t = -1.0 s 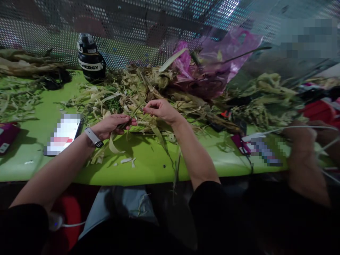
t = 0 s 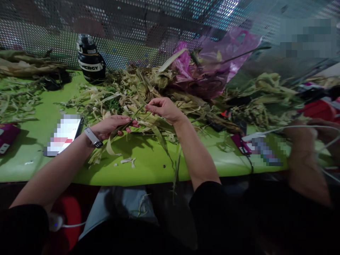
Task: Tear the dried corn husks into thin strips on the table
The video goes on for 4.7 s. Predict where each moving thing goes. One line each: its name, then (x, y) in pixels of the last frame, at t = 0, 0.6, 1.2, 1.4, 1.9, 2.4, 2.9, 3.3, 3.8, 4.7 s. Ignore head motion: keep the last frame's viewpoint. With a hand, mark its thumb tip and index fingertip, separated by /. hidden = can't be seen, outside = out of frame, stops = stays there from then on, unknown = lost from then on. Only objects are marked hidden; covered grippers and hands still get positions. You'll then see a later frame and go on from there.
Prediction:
bunch of corn husk strips: (118, 131) (118, 132) (115, 134) (115, 135) (113, 136) (113, 136) (112, 137) (110, 140) (110, 134) (108, 131)
left hand: (131, 121)/(136, 124) (134, 121)/(135, 125) (133, 118)/(131, 124) (134, 117)/(130, 123) (133, 118)/(133, 123) (132, 119)/(134, 122) (133, 120)/(132, 125) (132, 120)/(130, 127) (128, 115)/(126, 122) (123, 111)/(124, 118)
right hand: (144, 108)/(147, 111) (135, 111)/(135, 113) (133, 112)/(134, 115) (136, 112)/(136, 111) (133, 116)/(138, 119) (136, 108)/(142, 113) (139, 108)/(145, 112) (153, 122)/(155, 121) (128, 118)/(131, 121) (132, 129)/(135, 133)

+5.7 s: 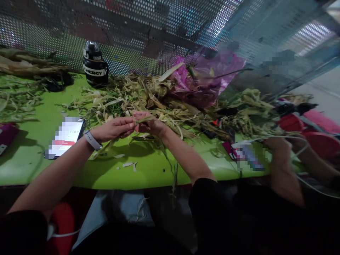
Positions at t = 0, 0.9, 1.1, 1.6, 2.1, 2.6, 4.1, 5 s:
bunch of corn husk strips: (115, 139) (116, 136) (118, 135) (121, 135) (122, 134) (122, 135) (120, 146) (140, 151)
left hand: (138, 129)/(137, 136) (134, 114)/(135, 117) (133, 113)/(135, 116) (135, 115)/(135, 118) (135, 115)/(137, 116) (131, 114)/(132, 114) (133, 122)/(133, 111) (134, 129)/(132, 130)
right hand: (134, 116)/(138, 120) (140, 121)/(145, 122) (133, 120)/(136, 120) (132, 119)/(133, 113) (140, 119)/(138, 109) (133, 117)/(132, 119) (134, 121)/(136, 123) (133, 121)/(135, 122)

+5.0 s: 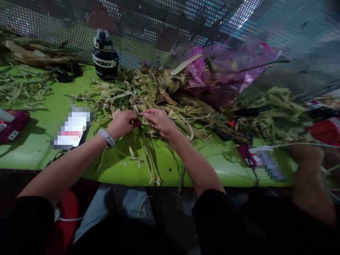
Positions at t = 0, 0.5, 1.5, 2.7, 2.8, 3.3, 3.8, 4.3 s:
bunch of corn husk strips: (146, 147) (151, 152) (143, 152) (144, 156) stops
left hand: (141, 124)/(139, 125) (144, 129)/(145, 131) (140, 129)/(139, 128) (141, 135)/(138, 135) (141, 135)/(138, 135) (138, 134)/(139, 134) (138, 132)/(139, 132) (138, 130)/(140, 129)
right hand: (141, 115)/(143, 117) (147, 109)/(148, 109) (145, 126)/(148, 127) (140, 124)/(145, 125) (140, 125)/(145, 126) (141, 126)/(142, 126) (145, 133)/(141, 129) (145, 130)/(141, 128)

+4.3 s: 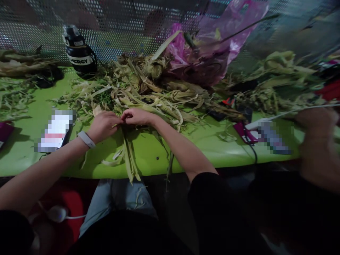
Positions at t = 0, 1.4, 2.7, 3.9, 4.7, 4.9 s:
bunch of corn husk strips: (127, 149) (121, 145) (122, 149) (122, 145) (121, 147) (121, 150)
left hand: (119, 125)/(123, 124) (115, 118)/(116, 117) (118, 128)/(117, 127) (115, 124)/(114, 125) (116, 126)/(117, 128) (115, 129)/(116, 131)
right hand: (127, 124)/(123, 122) (122, 120)/(117, 116) (126, 118)/(129, 116) (121, 115)/(129, 116) (115, 109)/(122, 116) (112, 114)/(120, 121)

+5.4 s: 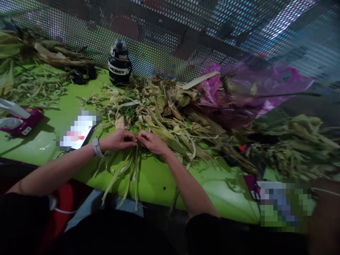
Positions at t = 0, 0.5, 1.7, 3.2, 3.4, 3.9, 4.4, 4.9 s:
bunch of corn husk strips: (131, 164) (136, 167) (135, 162) (135, 167) stops
left hand: (136, 146)/(134, 147) (136, 146)/(137, 148) (134, 135)/(132, 131) (137, 142)/(135, 141) (137, 143)/(136, 142) (136, 141)/(137, 142) (138, 146)/(136, 141) (138, 145)/(138, 139)
right hand: (136, 138)/(142, 143) (138, 133)/(145, 137) (134, 138)/(139, 142) (137, 149)/(137, 150) (138, 148)/(138, 149) (141, 150)/(137, 150) stops

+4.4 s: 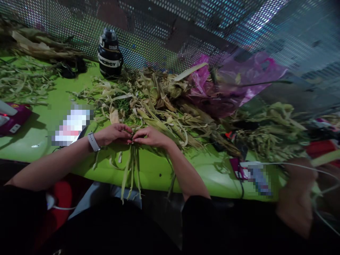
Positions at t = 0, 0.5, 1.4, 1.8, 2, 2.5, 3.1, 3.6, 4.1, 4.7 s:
bunch of corn husk strips: (132, 160) (132, 161) (130, 154) (123, 156) (123, 156) (127, 150) (126, 153) (131, 149) (125, 137) (119, 131)
left hand: (133, 138)/(131, 133) (134, 137)/(133, 132) (125, 132)/(127, 135) (125, 134)/(123, 137) (127, 134)/(124, 139) (124, 129)/(124, 132) (125, 132)/(123, 138) (128, 121)/(129, 113) (123, 112)/(121, 112) (116, 105)/(119, 107)
right hand: (135, 141)/(133, 142) (135, 142)/(134, 142) (142, 120)/(144, 123) (138, 120)/(143, 123) (137, 122)/(141, 124) (140, 119)/(144, 122) (136, 121)/(142, 125) (146, 115)/(152, 120) (161, 105)/(162, 106) (187, 98)/(196, 89)

